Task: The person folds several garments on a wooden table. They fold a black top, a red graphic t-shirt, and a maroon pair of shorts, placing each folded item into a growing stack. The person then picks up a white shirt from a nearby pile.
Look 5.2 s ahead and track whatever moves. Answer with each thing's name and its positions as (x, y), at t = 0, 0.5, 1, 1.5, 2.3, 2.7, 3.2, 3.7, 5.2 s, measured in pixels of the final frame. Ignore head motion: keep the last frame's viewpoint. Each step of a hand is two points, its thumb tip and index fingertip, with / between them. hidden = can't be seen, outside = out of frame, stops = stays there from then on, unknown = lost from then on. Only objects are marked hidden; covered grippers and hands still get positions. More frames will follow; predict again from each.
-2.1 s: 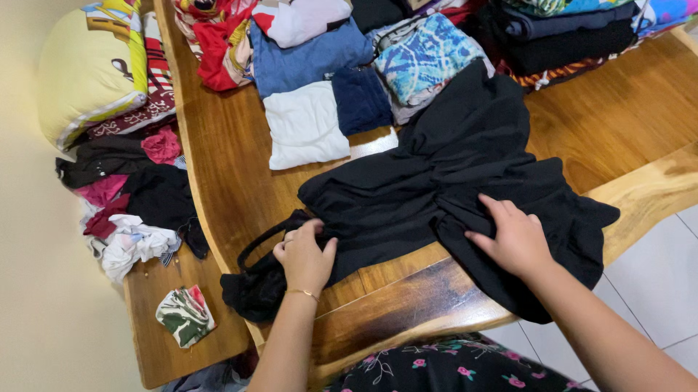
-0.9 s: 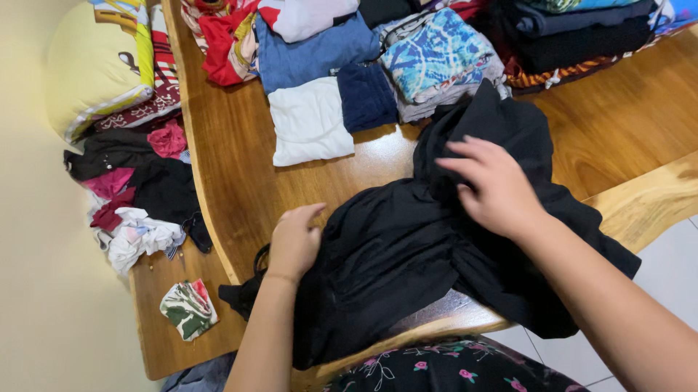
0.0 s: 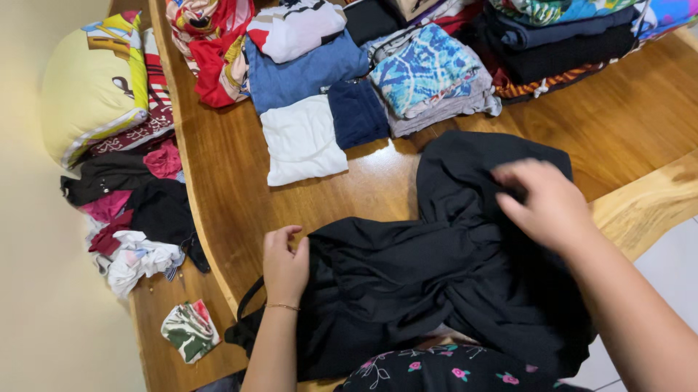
black strappy top: (436, 267) (440, 251) (415, 242) (436, 209) (448, 207) (452, 219) (459, 209) (446, 223) (465, 207)
left hand: (306, 240)/(297, 229) (307, 250)/(304, 219) (308, 245)/(273, 219) (320, 257)/(321, 243) (337, 293)/(339, 263) (310, 248)/(315, 242) (347, 229)/(345, 231) (369, 242)/(374, 231) (375, 149)/(355, 128)
right hand: (501, 206)/(494, 179) (486, 185)/(484, 171) (436, 239)/(435, 223) (469, 251)/(441, 213) (473, 246)/(470, 236) (468, 280)/(458, 263) (479, 254)/(475, 245) (483, 262)/(485, 240) (583, 200)/(590, 167)

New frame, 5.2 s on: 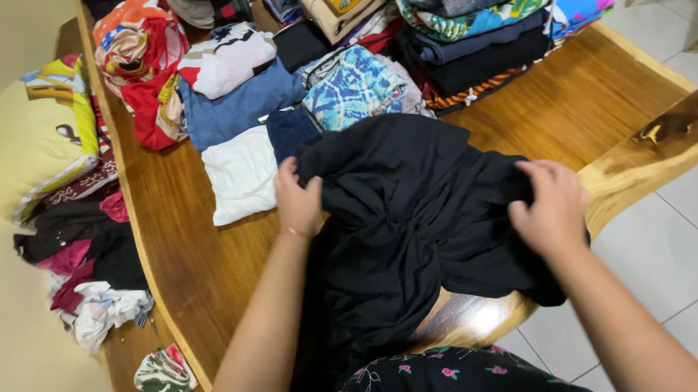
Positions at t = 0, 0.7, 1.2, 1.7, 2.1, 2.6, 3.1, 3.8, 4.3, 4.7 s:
black strappy top: (409, 223) (395, 215) (402, 218) (386, 238) (385, 239) (414, 214) (413, 219) (406, 236) (427, 230) (422, 233)
left hand: (316, 176)/(293, 158) (320, 268)/(283, 241) (269, 372)/(257, 362) outside/(238, 377) (241, 371)/(250, 349) (348, 229)/(338, 179) (317, 253)/(312, 229) (362, 328)/(365, 282) (352, 343)/(368, 327) (351, 331)/(356, 318)
right hand: (518, 201)/(519, 169) (410, 287)/(400, 238) (376, 315)/(347, 272) (345, 364)/(315, 336) (349, 340)/(329, 310) (397, 257)/(378, 233) (430, 224)/(435, 208) (397, 226)/(388, 214) (345, 224)/(347, 216) (398, 347)/(370, 291)

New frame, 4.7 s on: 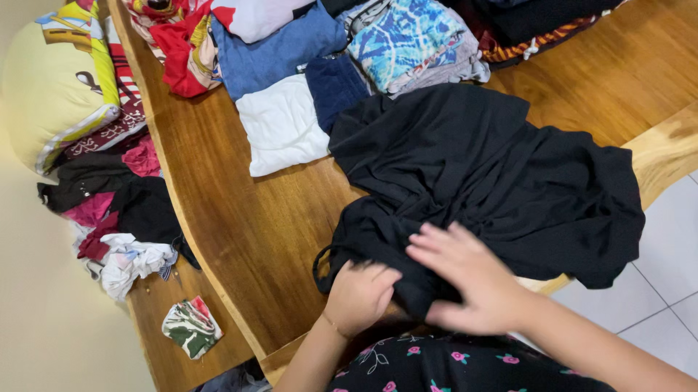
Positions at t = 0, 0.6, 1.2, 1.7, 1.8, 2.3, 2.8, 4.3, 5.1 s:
black strappy top: (474, 191) (473, 185) (461, 209) (478, 199) (482, 200) (459, 189) (412, 204) (459, 179) (453, 189)
left hand: (393, 288)/(398, 276) (387, 286)/(371, 237) (396, 220)/(405, 210) (409, 193)/(408, 186) (413, 201)/(397, 195) (355, 241)/(323, 218) (339, 255)/(307, 220) (462, 244)/(467, 207) (385, 185)/(348, 165)
right hand: (445, 304)/(418, 248) (464, 242)/(455, 231) (504, 216)/(491, 206) (431, 254)/(429, 207) (417, 255)/(418, 200) (425, 266)/(400, 222) (394, 266)/(378, 230) (560, 170)/(590, 142) (478, 197)/(511, 146)

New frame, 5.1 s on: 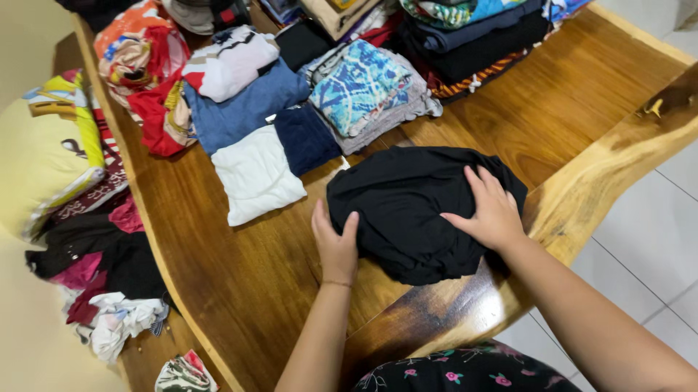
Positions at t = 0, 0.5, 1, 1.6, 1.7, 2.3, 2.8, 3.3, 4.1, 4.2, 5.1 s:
black strappy top: (420, 212) (408, 214) (366, 256) (234, 273) (208, 268) (173, 214) (162, 197) (161, 197) (168, 197) (163, 199) (157, 145)
red graphic t-shirt: (150, 87) (150, 87) (150, 87) (150, 87) (150, 87) (150, 87) (146, 105) (19, 104) (76, 117) (84, 160) (191, 225)
left hand: (355, 214)/(321, 197) (398, 239)/(400, 221) (357, 297)/(367, 266) (202, 318)/(178, 312) (188, 313)/(152, 302) (205, 247)/(187, 217) (203, 229)/(186, 200) (199, 226)/(181, 198) (208, 223)/(189, 197) (212, 224)/(197, 201) (195, 171)/(177, 146)
right hand: (446, 217)/(470, 168) (477, 184)/(447, 180) (397, 207)/(373, 230) (256, 235)/(250, 249) (240, 230)/(235, 242) (195, 183)/(199, 164) (205, 147)/(214, 142) (125, 106)/(103, 93) (185, 154)/(190, 148) (152, 154)/(161, 135) (254, 260)/(252, 254)

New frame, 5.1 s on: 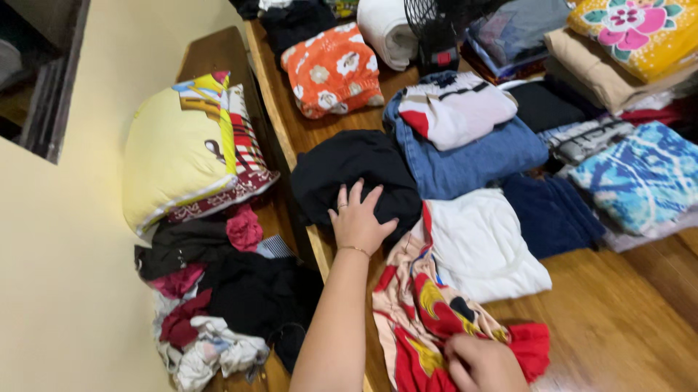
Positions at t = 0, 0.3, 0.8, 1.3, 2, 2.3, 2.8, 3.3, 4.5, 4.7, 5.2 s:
black strappy top: (354, 180) (354, 154) (363, 159) stops
red graphic t-shirt: (442, 316) (428, 300) (438, 317) (473, 388) outside outside outside outside outside outside outside
left hand: (395, 224)/(381, 188) (390, 195)/(372, 156) (427, 312)/(408, 273) outside outside outside outside outside outside outside outside
right hand: (456, 360)/(450, 350) (434, 328)/(434, 322) (435, 315)/(436, 310) (569, 382)/(559, 377) outside outside outside outside outside outside outside

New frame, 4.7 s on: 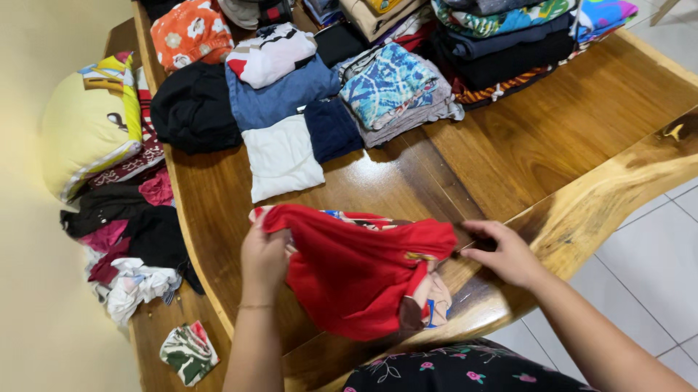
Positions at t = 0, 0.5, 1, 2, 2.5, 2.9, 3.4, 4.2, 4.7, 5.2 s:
red graphic t-shirt: (354, 267) (361, 265) (330, 276) (375, 283) (371, 273) (371, 272) (386, 276) (402, 291) (387, 330) outside
left hand: (286, 222)/(291, 210) (335, 271)/(331, 242) (215, 252)/(216, 238) (268, 258)/(258, 246) (313, 278)/(271, 248) (299, 253)/(278, 238) (288, 242)/(277, 220) (264, 291)/(256, 268) (167, 387)/(170, 377) outside
right hand: (464, 252)/(464, 221) (392, 236)/(393, 235) (416, 223)/(405, 206) (492, 190)/(503, 177) (472, 211)/(485, 205) (492, 191)/(496, 191) (529, 174)/(525, 174) (524, 195)/(523, 180) (566, 204)/(571, 186) (654, 284)/(670, 258)

